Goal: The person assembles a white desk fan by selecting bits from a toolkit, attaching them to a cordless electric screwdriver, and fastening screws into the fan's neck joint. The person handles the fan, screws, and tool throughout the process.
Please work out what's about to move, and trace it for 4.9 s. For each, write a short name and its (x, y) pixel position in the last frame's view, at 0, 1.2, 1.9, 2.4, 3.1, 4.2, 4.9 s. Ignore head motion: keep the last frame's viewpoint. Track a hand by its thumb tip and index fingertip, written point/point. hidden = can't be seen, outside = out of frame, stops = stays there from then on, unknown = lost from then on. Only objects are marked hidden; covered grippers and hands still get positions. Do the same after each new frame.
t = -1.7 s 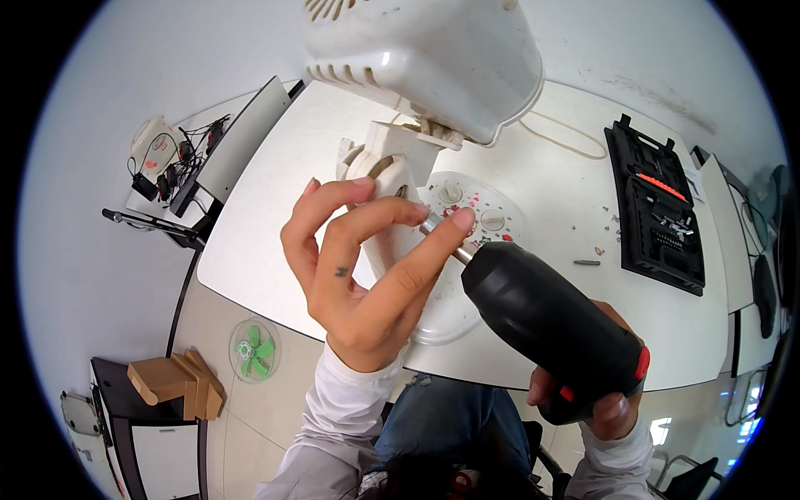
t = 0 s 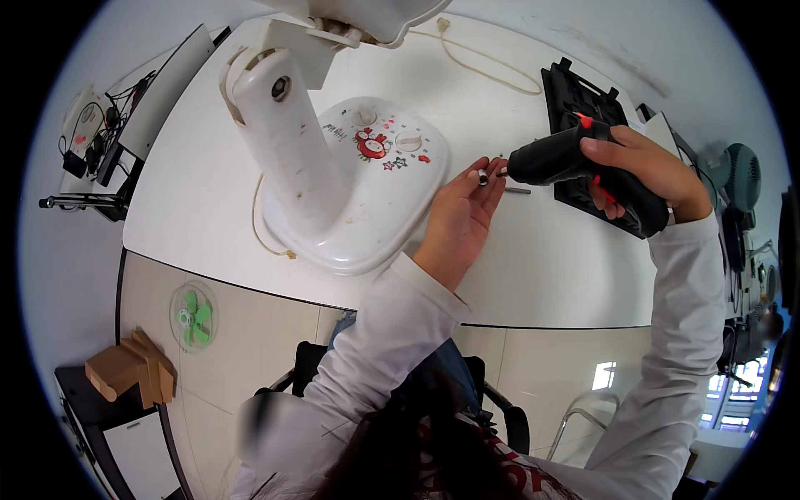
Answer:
black and red cordless screwdriver: (588, 156) (520, 166) (518, 169) (510, 144) stops
silver hex socket: (482, 177) (490, 141) (487, 159) (466, 207) (520, 175) (517, 168) (513, 166)
left hand: (473, 174)/(488, 162) (476, 143)/(486, 138) (471, 154)/(480, 160) (462, 174)/(492, 159) (467, 165)/(499, 150) (492, 158)/(513, 151) (491, 163)/(508, 154)
right hand: (581, 133)/(583, 173) (515, 191)/(535, 145) (507, 186)/(521, 135) (482, 208)/(478, 191) (534, 175)/(511, 157) (517, 179)/(522, 153) (516, 178)/(520, 154)

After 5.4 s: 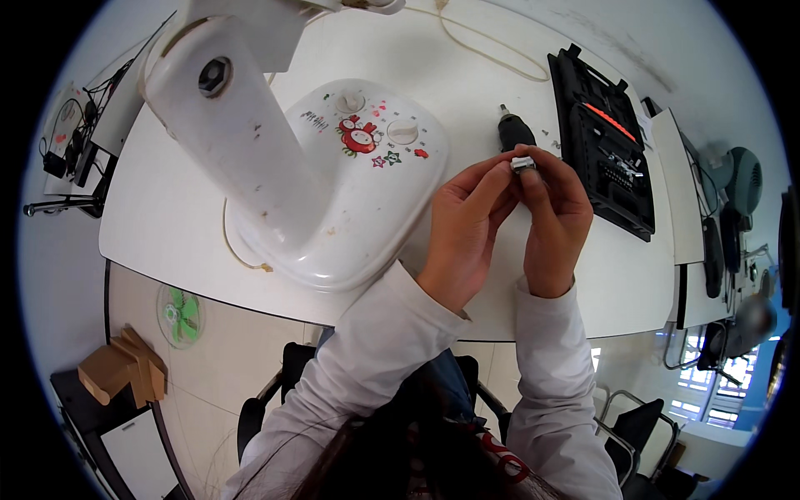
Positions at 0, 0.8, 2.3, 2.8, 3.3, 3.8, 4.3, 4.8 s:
left hand: (498, 164)/(515, 150) (510, 165)/(523, 159) (508, 166)/(518, 164) (509, 170)/(518, 167) (510, 168)/(520, 168) (507, 165)/(518, 170) (515, 174)/(529, 169) (509, 177)/(517, 168)

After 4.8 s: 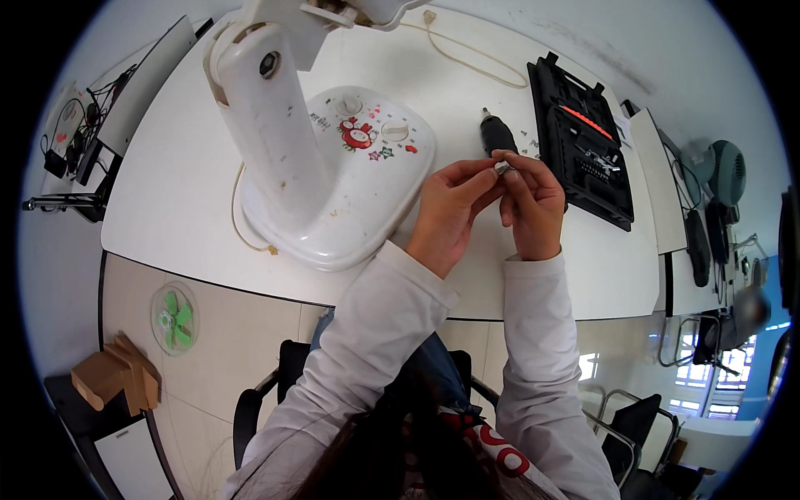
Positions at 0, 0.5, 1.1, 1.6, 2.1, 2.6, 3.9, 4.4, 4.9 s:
silver hex socket: (502, 167) (514, 161) (475, 177) stops
small silver cap nut: hidden hidden (457, 227) (439, 213) (339, 117) (325, 94) (322, 84) stops
white plastic wing knob: hidden (254, 52) (254, 52) (254, 52) (248, 46) (221, 48) (204, 51) (211, 45) (216, 46)
left hand: (488, 169)/(496, 162) (489, 170)/(492, 163) (448, 234)/(444, 219) (335, 257)/(341, 236) (222, 48)/(269, 30) (204, 57)/(234, 33) (211, 68)/(213, 41) (189, 55)/(226, 34) (199, 44)/(235, 39)
right hand: (509, 174)/(504, 154) (516, 169)/(520, 150) (463, 234)/(456, 208) (451, 219)/(448, 203) (338, 136)/(343, 107) (316, 109)/(325, 81) (305, 100)/(319, 72) (305, 100)/(319, 72) (313, 100)/(326, 69)

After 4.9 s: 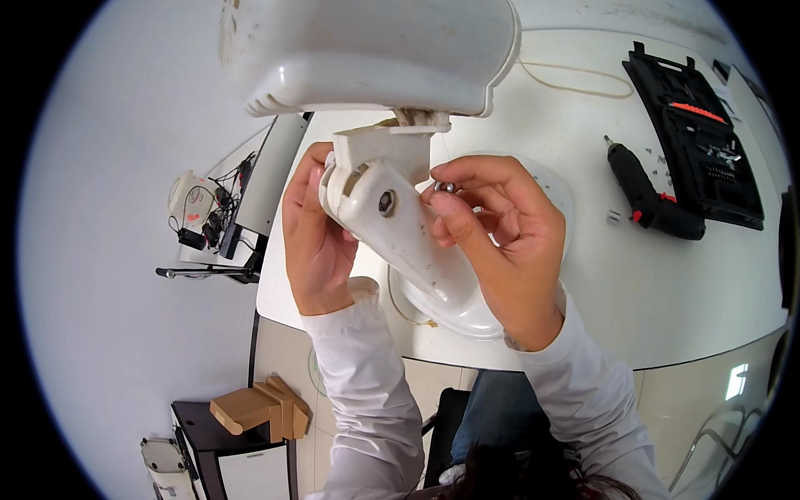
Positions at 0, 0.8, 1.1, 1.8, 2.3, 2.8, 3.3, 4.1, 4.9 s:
small silver cap nut: (446, 187) (449, 189) (450, 186) (450, 191) (448, 190) (450, 192) (451, 190) (450, 193) (439, 207)
white plastic wing knob: (329, 161) hidden hidden hidden (316, 177) (329, 160) hidden hidden (332, 159)
left hand: (312, 167)/(344, 152) (289, 154)/(359, 176) (326, 192)/(360, 166) (314, 138)/(348, 189) (337, 198)/(322, 156) (317, 164)/(344, 150) (292, 180)/(332, 129) (310, 143)/(352, 133) (299, 166)/(325, 133)
right hand: (440, 203)/(443, 171) (442, 204)/(444, 173) (444, 201)/(445, 171) (445, 207)/(447, 176) (442, 207)/(444, 176) (443, 204)/(444, 178) (444, 204)/(444, 178) (441, 210)/(441, 182) (434, 222)/(434, 188)

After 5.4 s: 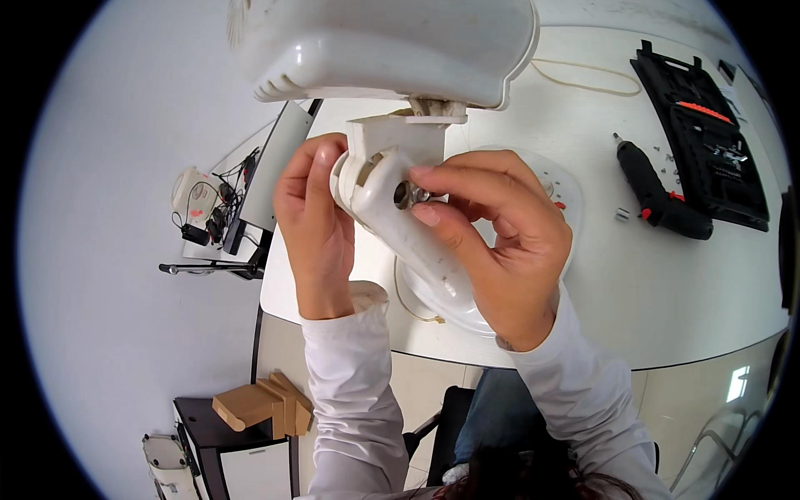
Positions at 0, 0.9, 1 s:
left hand: (313, 155)/(341, 138) (309, 161)/(345, 156) (309, 160)/(346, 156)

